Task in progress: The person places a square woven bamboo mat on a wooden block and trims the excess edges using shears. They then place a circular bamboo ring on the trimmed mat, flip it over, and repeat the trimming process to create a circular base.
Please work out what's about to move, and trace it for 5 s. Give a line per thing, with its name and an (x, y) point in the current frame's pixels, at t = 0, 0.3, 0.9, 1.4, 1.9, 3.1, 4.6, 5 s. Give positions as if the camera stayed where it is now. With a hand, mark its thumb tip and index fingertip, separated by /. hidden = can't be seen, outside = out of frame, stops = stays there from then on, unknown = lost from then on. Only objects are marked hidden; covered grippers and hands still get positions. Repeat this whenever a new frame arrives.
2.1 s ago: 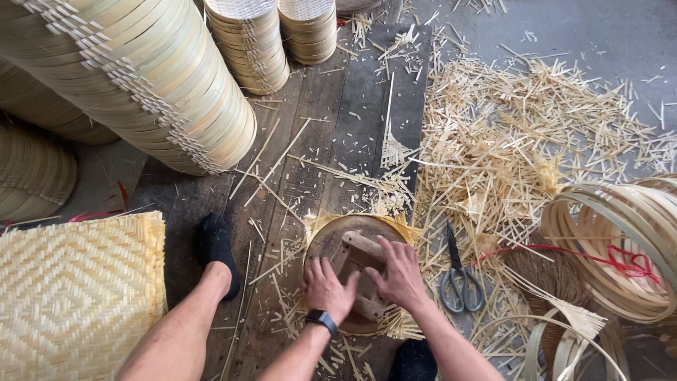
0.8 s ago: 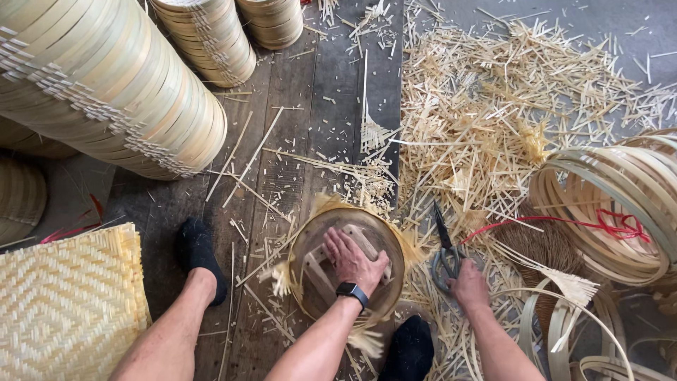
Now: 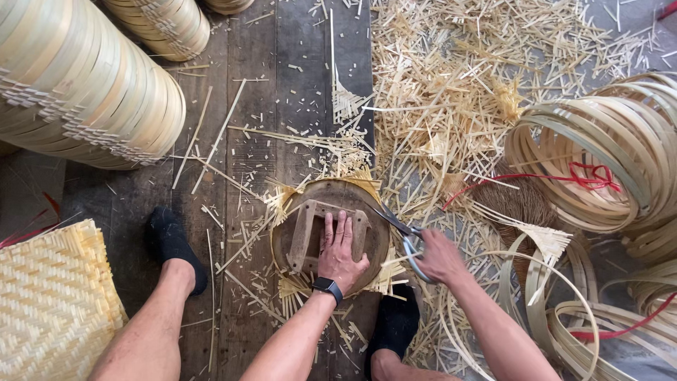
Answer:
metal shears: (407, 233) (411, 231) (389, 209) (385, 210) (388, 212) (391, 212) (380, 212) (379, 216)
round wooden block with handle frame: (331, 236) (332, 238) (330, 242) (330, 246) (328, 247) (328, 251) (327, 252) (323, 256)
round woven bamboo tray: (331, 236) (332, 238) (331, 242) (330, 246) (328, 247) (328, 251) (327, 252) (323, 256)
left hand: (365, 257)/(346, 215) (362, 262)/(349, 217) (351, 279)/(355, 229) (371, 239)/(330, 223) (366, 260)/(336, 231) (338, 295)/(343, 245) (356, 287)/(349, 235) (373, 251)/(328, 235)
right hand: (407, 247)/(423, 239) (417, 241)/(428, 241) (402, 223)/(414, 210) (400, 225)/(411, 207) (402, 225)/(411, 214) (395, 224)/(409, 205) (391, 216)/(399, 204) (386, 229)/(400, 206)

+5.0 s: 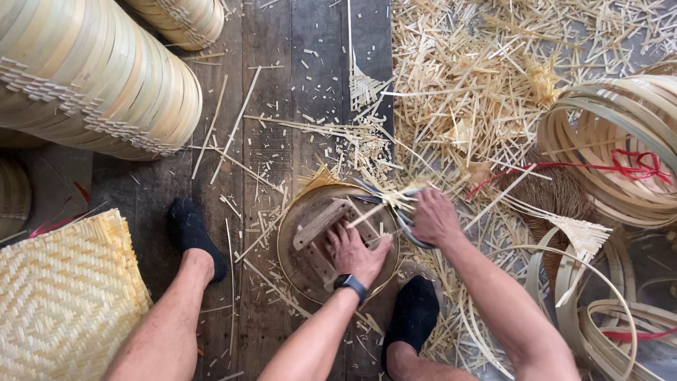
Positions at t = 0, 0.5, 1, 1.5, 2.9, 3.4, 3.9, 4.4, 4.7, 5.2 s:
metal shears: (396, 204) (396, 202) (405, 202) (413, 213) (455, 192) stops
round wooden block with handle frame: (338, 243) (341, 242) (342, 239) (340, 244) (345, 249) (347, 249) (341, 246) (344, 227) (341, 225) (334, 218)
round woven bamboo tray: (338, 243) (341, 241) (343, 239) (341, 243) (348, 245) (351, 243) (343, 243) (346, 227) (343, 226) (334, 220)
left hand: (389, 240)/(344, 223) (388, 256)/(354, 220) (378, 275)/(357, 229) (363, 297)/(362, 239) (353, 155)/(343, 159) (374, 195)/(364, 191) (304, 206)/(295, 207) (322, 284)/(318, 282) (326, 282)/(324, 285) (306, 255)/(291, 258)
right hand: (404, 217)/(419, 194) (406, 213)/(419, 198) (416, 203)/(420, 196) (414, 209)/(425, 207) (400, 232)/(403, 230) (398, 228)/(402, 230) (399, 252)/(400, 252) (397, 243)/(397, 239) (396, 241)/(400, 241) (325, 242)/(339, 214)

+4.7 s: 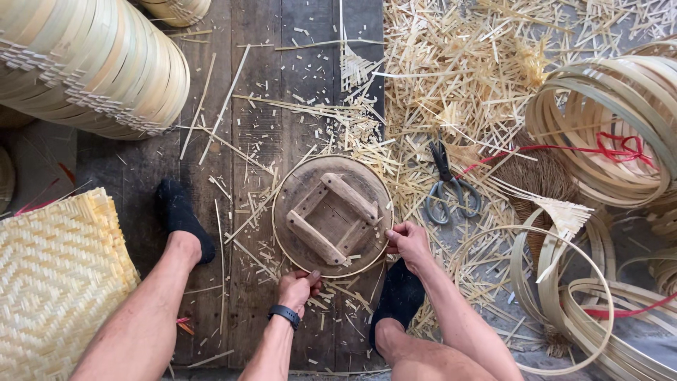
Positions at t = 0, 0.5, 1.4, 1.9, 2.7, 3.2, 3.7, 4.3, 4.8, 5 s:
round wooden block with handle frame: (332, 216) (324, 208) (458, 215) (370, 206) (310, 198) (315, 193) (315, 193) (315, 193) hidden hidden
round woven bamboo tray: (332, 216) (322, 209) (307, 148) outside stops
square woven bamboo mat: (51, 280) (51, 280) (51, 280) (51, 280) (20, 305) (9, 295) (7, 301) (32, 271) (332, 205) (325, 204)
left hand: (317, 272)/(315, 275) (296, 245)/(281, 248) (279, 187)/(286, 184) (172, 208)/(141, 174) (117, 300)/(58, 302) (102, 291)/(31, 298) (100, 303)/(54, 299) (117, 297)/(114, 268) (292, 247)/(290, 235) (266, 211)/(258, 203)
right hand: (387, 231)/(391, 232) (314, 232)/(328, 204) (491, 238)/(474, 209) (431, 227)/(393, 189) (360, 234)/(349, 238) (374, 236)/(362, 242) (373, 240)/(363, 244) (395, 224)/(379, 225) (382, 203)/(388, 195) (374, 192)/(386, 187)

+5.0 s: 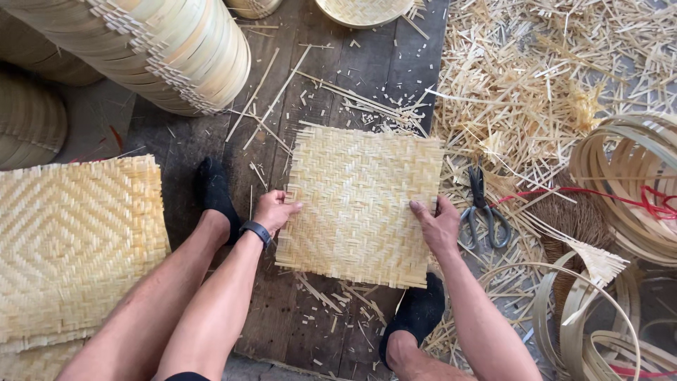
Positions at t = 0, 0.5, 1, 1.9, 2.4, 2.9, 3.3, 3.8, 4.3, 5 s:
square woven bamboo mat: (360, 206) (365, 200) (361, 198) (360, 193) stops
thin bamboo ring: (555, 331) (555, 331) (555, 331) (585, 329) outside (676, 273) (591, 225) (475, 241) (412, 234) (368, 196)
thin bamboo ring: hidden hidden hidden hidden (623, 316) (645, 254) (594, 248) (536, 292) stops
left hand: (302, 202)/(294, 194) (309, 210)/(304, 212) (302, 206)/(295, 203) (309, 196)/(282, 176) (307, 183)/(284, 165) (356, 191)/(341, 168) (429, 216)/(414, 190) (365, 140)/(373, 160) (333, 147)/(335, 168) (293, 155)/(296, 170)
right hand: (411, 202)/(422, 200) (355, 234)/(362, 203) (360, 233)/(363, 202) outside/(675, 356) outside outside outside (583, 166)/(560, 149) (513, 166)/(487, 181) (447, 191)/(453, 180)

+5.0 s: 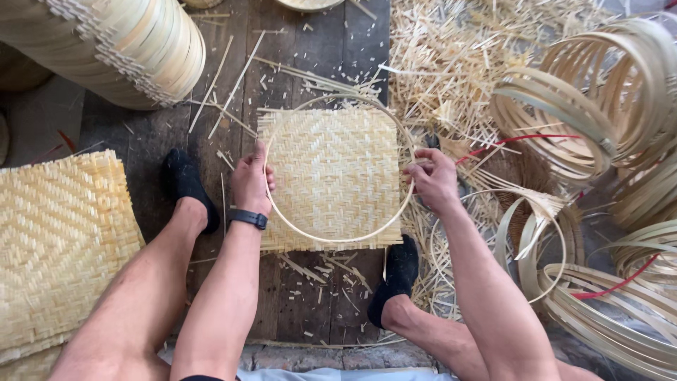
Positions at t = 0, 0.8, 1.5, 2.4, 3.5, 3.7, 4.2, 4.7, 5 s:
square woven bamboo mat: (329, 179) (329, 179) (329, 179) (329, 179) (327, 196) (331, 196) (329, 197) (325, 194) (331, 199)
thin bamboo ring: (338, 168) (329, 187) (333, 186) (336, 183) (327, 193) (331, 194) (329, 194) (325, 194) (330, 198)
left hand: (258, 147)/(263, 162) (270, 194)/(263, 184) (275, 190)/(272, 187) (322, 130)/(319, 131) (323, 131)/(314, 140) (323, 132)/(309, 142) (322, 132)/(312, 142) (273, 164)/(270, 181) (276, 165)/(278, 187)
right hand: (409, 165)/(414, 155) (388, 184)/(394, 179) (388, 182)/(394, 177) (304, 241)/(302, 210) (369, 133)/(366, 155) (366, 133)/(366, 150) (368, 133)/(370, 149) (281, 141)/(315, 151) (278, 144)/(316, 151)

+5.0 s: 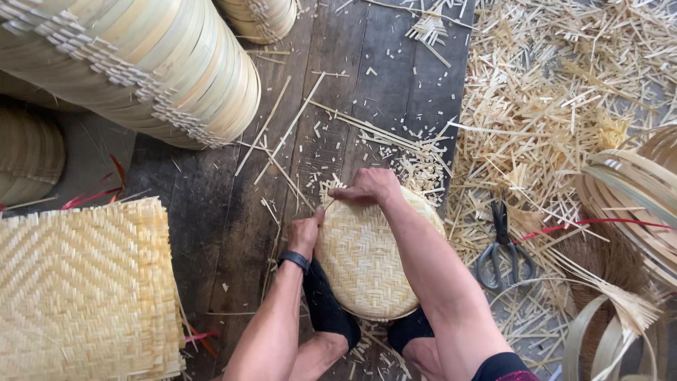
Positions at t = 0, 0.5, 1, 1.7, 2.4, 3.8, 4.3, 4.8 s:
metal shears: (502, 244) (502, 244) (502, 244) (502, 244) (502, 244) (461, 259) (453, 250) (463, 259)
round wooden block with handle frame: hidden hidden hidden (398, 245) (397, 269) (386, 262) stops
square woven bamboo mat: (376, 252) (372, 200) (376, 226) (393, 240) (391, 265) (380, 258) (380, 258) (375, 260)
thin bamboo ring: (376, 254) (372, 206) (378, 233) (398, 245) (397, 269) (386, 262) stops
left hand: (322, 208)/(321, 230) (317, 200)/(299, 200) (316, 207)/(317, 214) (313, 200)/(332, 215) (377, 273)/(353, 235) (425, 288)/(414, 237) (416, 294)/(416, 245) (391, 304)/(422, 268)
right hand: (329, 193)/(367, 200) (493, 215)/(502, 211) (451, 248)/(452, 250) (490, 234)/(461, 229) (410, 261)/(423, 226) (464, 276)/(482, 269) (462, 259)/(474, 256) (467, 262)/(480, 265)

